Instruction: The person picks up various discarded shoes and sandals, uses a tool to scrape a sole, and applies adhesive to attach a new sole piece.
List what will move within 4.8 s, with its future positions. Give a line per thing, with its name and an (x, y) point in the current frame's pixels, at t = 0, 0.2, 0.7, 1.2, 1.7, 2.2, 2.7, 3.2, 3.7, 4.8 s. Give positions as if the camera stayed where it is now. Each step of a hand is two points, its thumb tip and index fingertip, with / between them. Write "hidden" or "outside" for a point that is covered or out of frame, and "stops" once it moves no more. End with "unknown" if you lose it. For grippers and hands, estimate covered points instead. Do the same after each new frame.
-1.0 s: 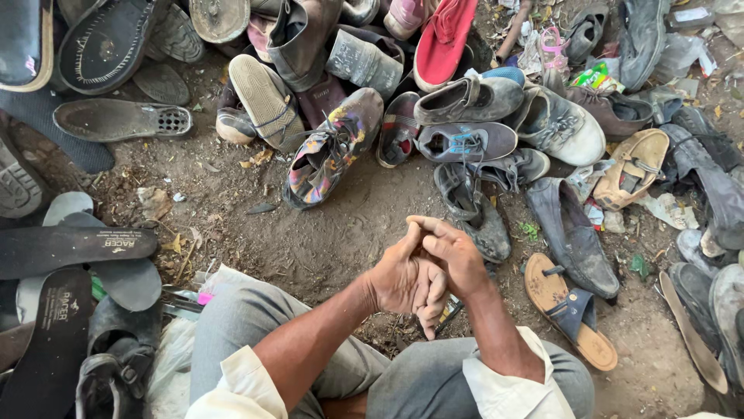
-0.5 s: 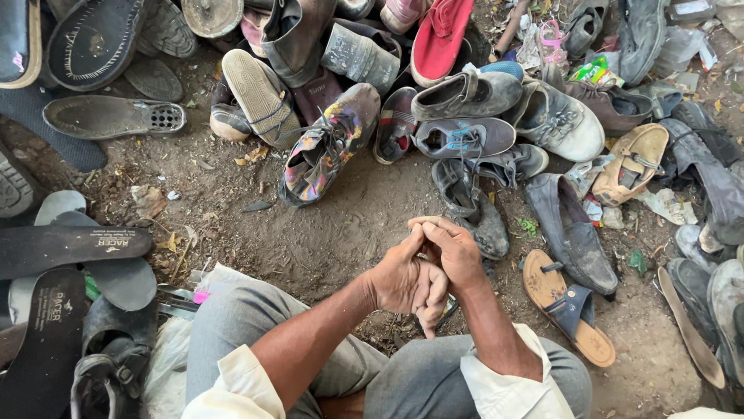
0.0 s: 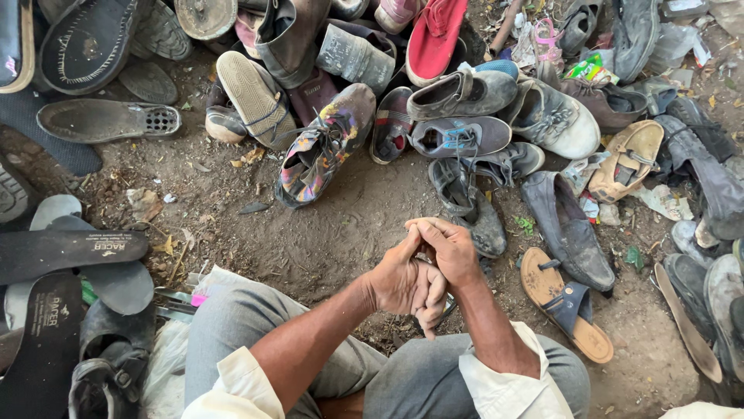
dusty black lace-up shoe: (466, 208) (466, 208) (466, 208) (466, 208) (466, 208) (473, 209) (403, 198) (397, 192) stops
red-handled metal scraping tool: hidden hidden hidden hidden (463, 273) (446, 257) (432, 243) (416, 214) (407, 222) (394, 234)
left hand: (410, 224)/(429, 300) (410, 221)/(428, 297) (410, 226)/(426, 302) (411, 227)/(422, 293) (401, 214)/(394, 235) (454, 205)/(457, 194) (399, 235)/(392, 208) (389, 221)/(386, 211) stops
right hand: (424, 224)/(409, 224) (417, 233)/(408, 224) (413, 243)/(406, 229) (412, 238)/(408, 228) (448, 230)/(452, 221) (449, 273)/(449, 264) (444, 252)/(449, 256) (423, 223)/(425, 226) (410, 238)/(412, 241) (388, 233)/(390, 240)

